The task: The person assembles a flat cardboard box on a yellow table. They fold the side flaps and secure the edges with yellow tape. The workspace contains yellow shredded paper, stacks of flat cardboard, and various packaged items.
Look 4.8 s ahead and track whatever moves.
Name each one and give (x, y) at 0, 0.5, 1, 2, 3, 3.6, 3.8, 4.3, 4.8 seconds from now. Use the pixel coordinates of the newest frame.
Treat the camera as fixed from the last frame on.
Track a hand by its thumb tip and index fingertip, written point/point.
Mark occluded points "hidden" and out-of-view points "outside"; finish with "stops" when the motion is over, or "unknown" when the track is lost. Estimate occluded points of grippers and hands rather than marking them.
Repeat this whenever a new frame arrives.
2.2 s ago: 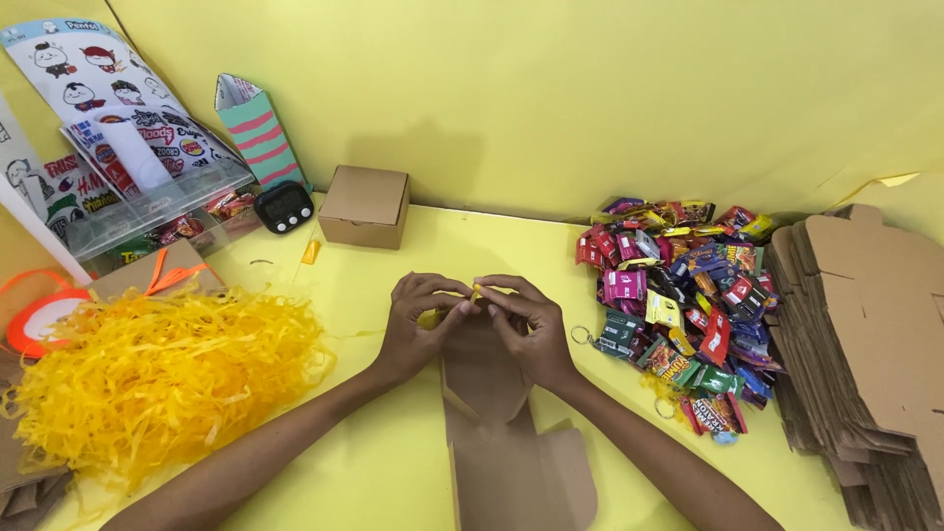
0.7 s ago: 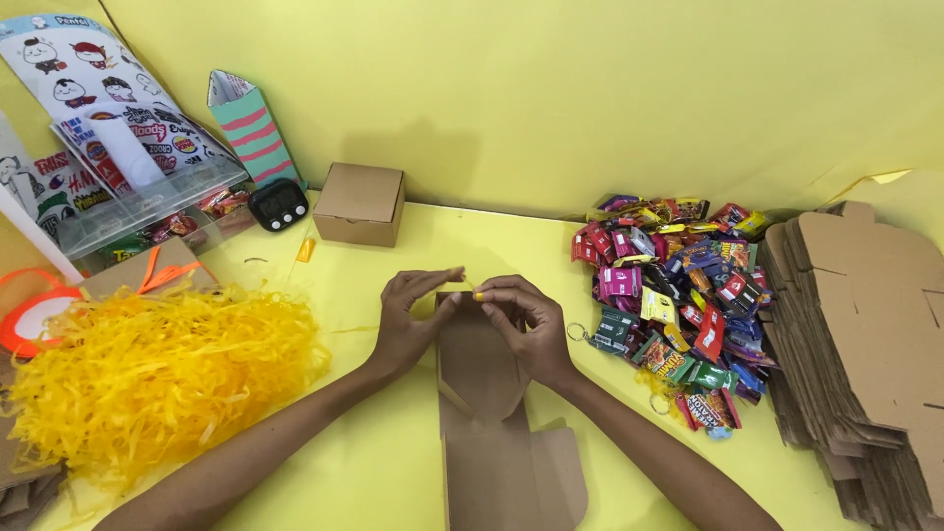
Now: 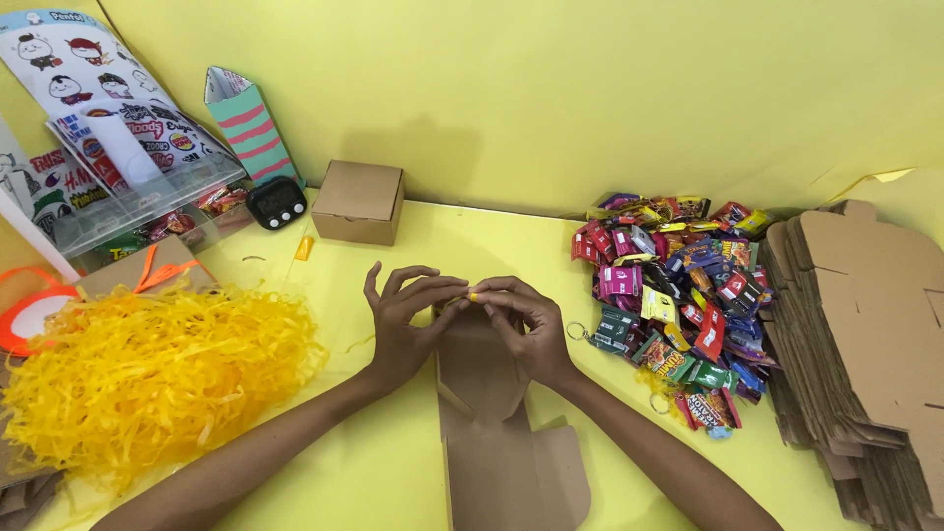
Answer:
left hand: (466, 301)/(469, 289) (466, 307)/(469, 291) (470, 307)/(472, 309) (456, 299)/(463, 275) (462, 301)/(466, 293) (454, 299)/(458, 290) (454, 299)/(457, 299) (454, 300)/(468, 300) (467, 309)/(462, 287)

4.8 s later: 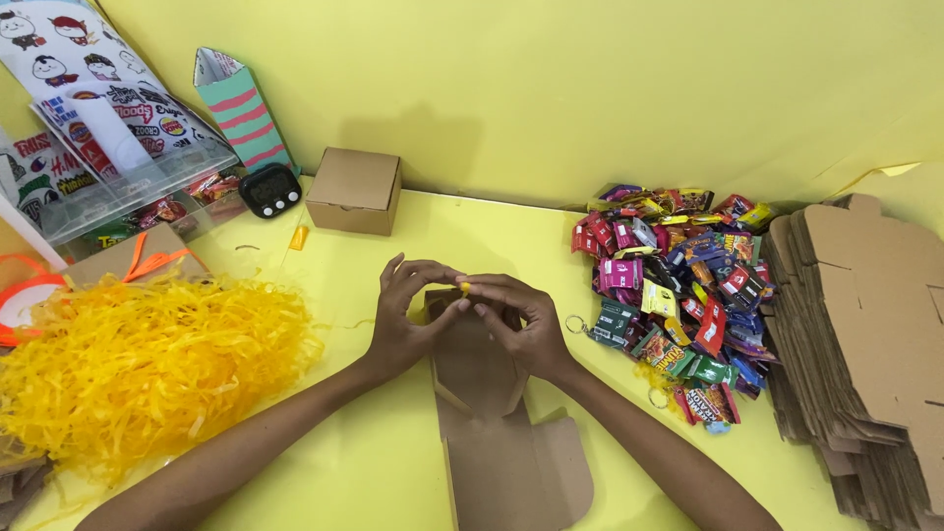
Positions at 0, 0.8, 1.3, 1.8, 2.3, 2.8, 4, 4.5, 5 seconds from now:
left hand: (464, 302)/(460, 279) (465, 301)/(464, 302) (463, 300)/(470, 291) (459, 293)/(465, 280) (438, 280)/(443, 271) (459, 299)/(463, 281) (461, 303)/(464, 298) (457, 303)/(467, 298) (452, 304)/(460, 316)

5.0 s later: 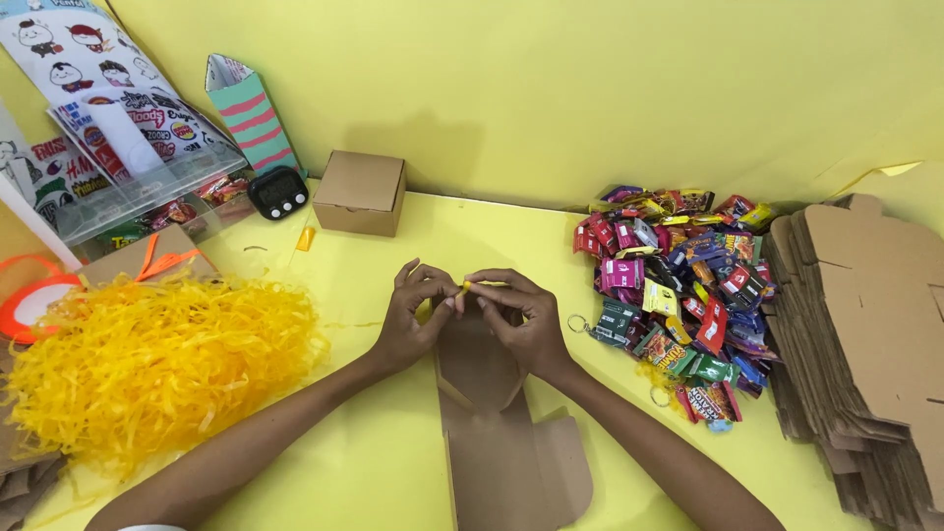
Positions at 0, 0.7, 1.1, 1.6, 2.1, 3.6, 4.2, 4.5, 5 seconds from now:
left hand: (455, 300)/(463, 311) (433, 237)/(442, 240) (473, 307)/(475, 283) (467, 284)/(457, 310) (456, 301)/(460, 285) (458, 288)/(461, 250) (466, 293)/(463, 289) (464, 290)/(459, 286) (459, 280)/(461, 274)
right hand: (484, 300)/(467, 283) (479, 295)/(471, 298) stops

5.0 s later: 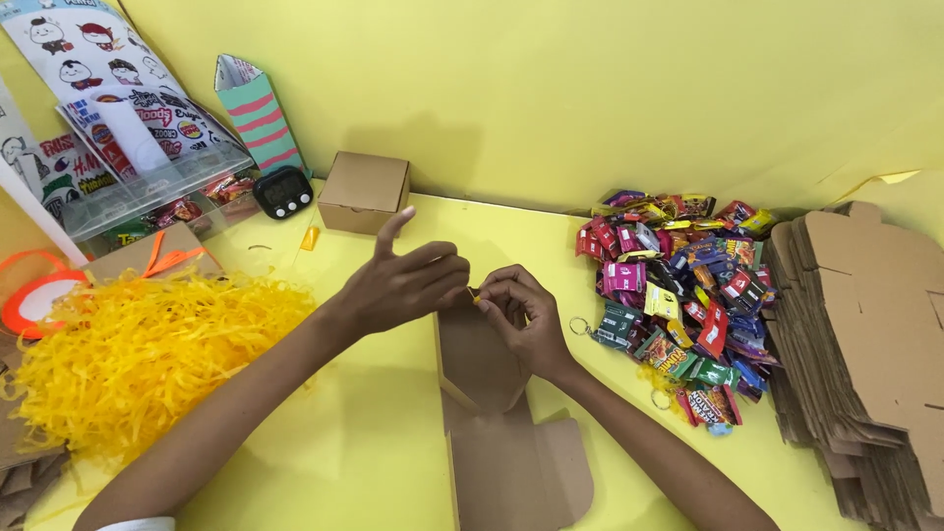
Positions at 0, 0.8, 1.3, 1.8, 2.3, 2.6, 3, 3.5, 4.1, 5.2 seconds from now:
small piece of yellow tape: (475, 296) (474, 298) (475, 295) (475, 296) (475, 301) (476, 304) (475, 297) (478, 279) (482, 274) (478, 294)
left hand: (461, 281)/(463, 275) (469, 298)/(475, 291) (463, 289)/(475, 281) (462, 296)/(467, 289) (466, 288)/(462, 282) (469, 296)/(464, 295) (469, 292)/(468, 281) (470, 285)/(475, 253) (471, 300)/(480, 285) (441, 241)/(436, 230)
right hand: (482, 302)/(477, 301) (482, 301)/(478, 300) (482, 299)/(479, 298) (482, 300)/(478, 300) (474, 311)/(477, 307) (474, 312)/(476, 307) (476, 307)/(471, 299) (486, 301)/(478, 281) (492, 298)/(483, 271) (484, 297)/(478, 296)

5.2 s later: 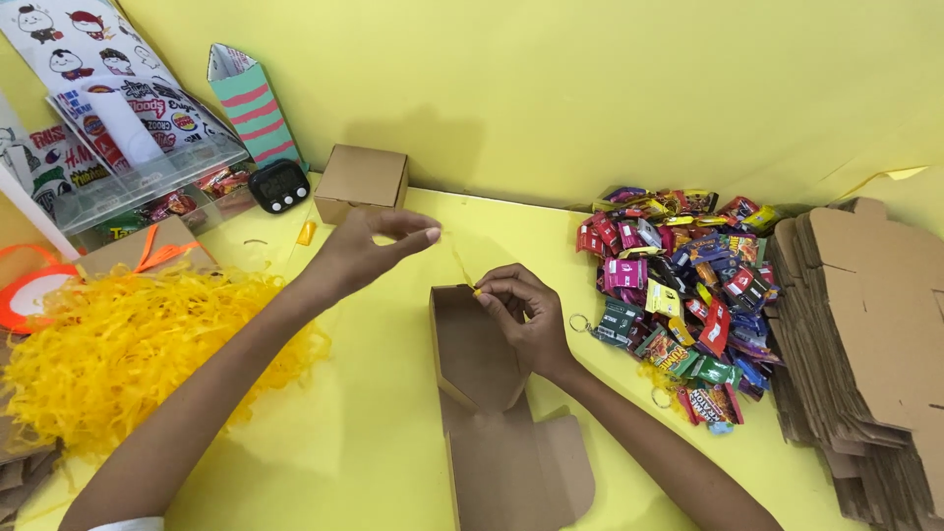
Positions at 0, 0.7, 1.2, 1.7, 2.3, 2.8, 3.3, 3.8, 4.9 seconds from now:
small piece of yellow tape: (476, 291) (474, 294) (473, 289) (475, 294) (478, 274) (476, 273) (478, 271) (476, 276) (476, 291)
left hand: (439, 237)/(434, 226) (467, 294)/(457, 301) (467, 278)/(475, 266) (462, 295)/(471, 274) (467, 284)/(479, 253) (472, 286)/(477, 263) (474, 297)/(480, 290) (464, 296)/(472, 303) (452, 261)/(442, 239)
right hand: (483, 294)/(477, 293) (480, 297)/(474, 296) (477, 301)/(474, 299) (478, 300)/(476, 296) (486, 297)/(480, 278) (485, 298)/(477, 269) (488, 295)/(478, 267) (489, 292)/(481, 267) (480, 297)/(475, 297)

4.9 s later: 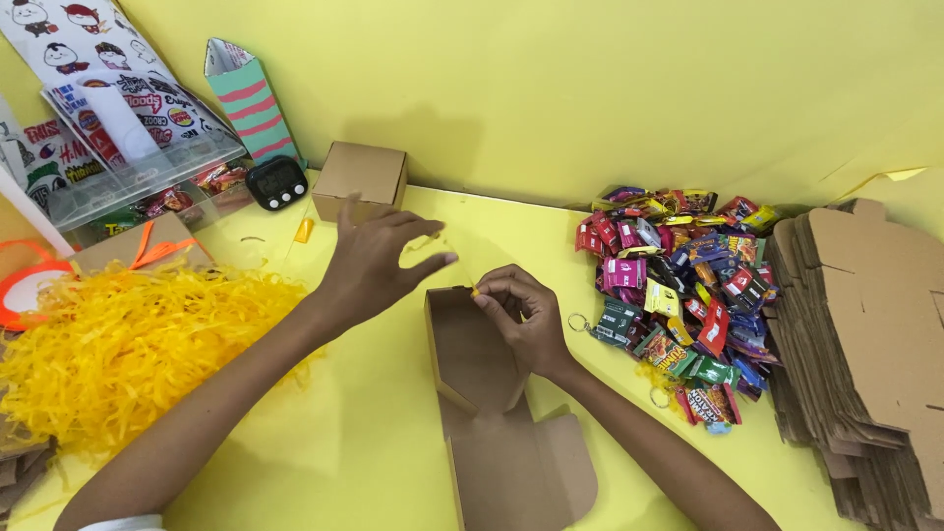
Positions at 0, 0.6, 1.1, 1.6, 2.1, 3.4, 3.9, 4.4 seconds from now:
small piece of yellow tape: (475, 291) (471, 298) (464, 300) (480, 295) (488, 301) (503, 300) stops
left hand: (451, 259)/(441, 237) (464, 300)/(462, 290) (462, 299)/(458, 297) (469, 276)/(473, 280) (479, 298)/(490, 269) (488, 315)/(486, 306) (478, 302)/(489, 293) (479, 306)/(485, 272)
right hand: (480, 296)/(474, 296) (474, 302)/(472, 303) (470, 308)/(467, 308) (480, 304)/(482, 300) (508, 280)/(489, 298) (520, 299)/(519, 299) (520, 306)/(526, 306) (508, 315)/(520, 302)

